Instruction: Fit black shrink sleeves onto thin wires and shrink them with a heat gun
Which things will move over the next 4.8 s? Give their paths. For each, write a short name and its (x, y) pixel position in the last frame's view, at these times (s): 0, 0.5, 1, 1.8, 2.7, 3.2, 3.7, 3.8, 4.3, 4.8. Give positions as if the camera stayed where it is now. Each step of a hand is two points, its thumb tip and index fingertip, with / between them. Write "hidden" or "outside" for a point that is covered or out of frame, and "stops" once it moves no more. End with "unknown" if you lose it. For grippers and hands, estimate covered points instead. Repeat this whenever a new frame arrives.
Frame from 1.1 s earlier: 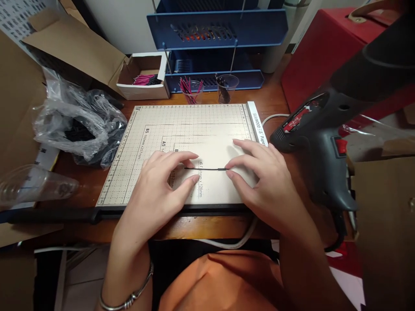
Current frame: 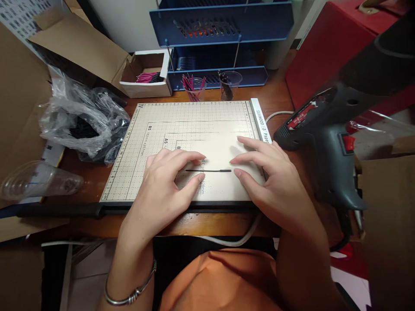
left hand: (199, 173)/(205, 163) (217, 171)/(226, 171) (214, 170)/(225, 172) (217, 170)/(225, 169) (215, 171)/(223, 171) (219, 173)/(225, 173) (218, 171)/(216, 167) (218, 170)/(216, 168) (218, 173)/(222, 169) (220, 172)/(224, 177)
right hand: (239, 169)/(231, 166) (245, 168)/(231, 153) (241, 169)/(231, 157) (240, 167)/(231, 158) (237, 167)/(232, 158) (236, 166)/(233, 160) (236, 166)/(233, 160) (237, 166)/(233, 160) (236, 168)/(234, 163) (241, 168)/(236, 166)

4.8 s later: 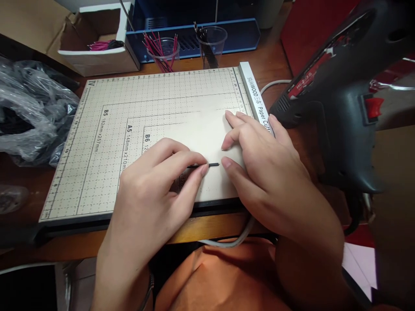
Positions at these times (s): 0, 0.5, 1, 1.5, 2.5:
right hand: (230, 157)/(224, 155) (227, 160)/(221, 153) (227, 160)/(221, 152) (230, 159)/(221, 150) (229, 152)/(205, 119)

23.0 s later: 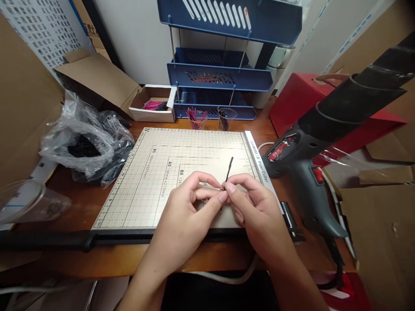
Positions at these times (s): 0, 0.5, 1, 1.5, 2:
thin black wire with shrink sleeve: (226, 180) (226, 182) (230, 187) (220, 196) (224, 197)
left hand: (230, 191)/(219, 191) (229, 196)/(214, 200) (224, 186)/(219, 190) (224, 194)/(221, 199) (222, 190)/(223, 198)
right hand: (222, 182)/(223, 193) (219, 188)/(221, 194) (223, 190)/(222, 196) (211, 206)/(212, 206) (210, 211)/(217, 206)

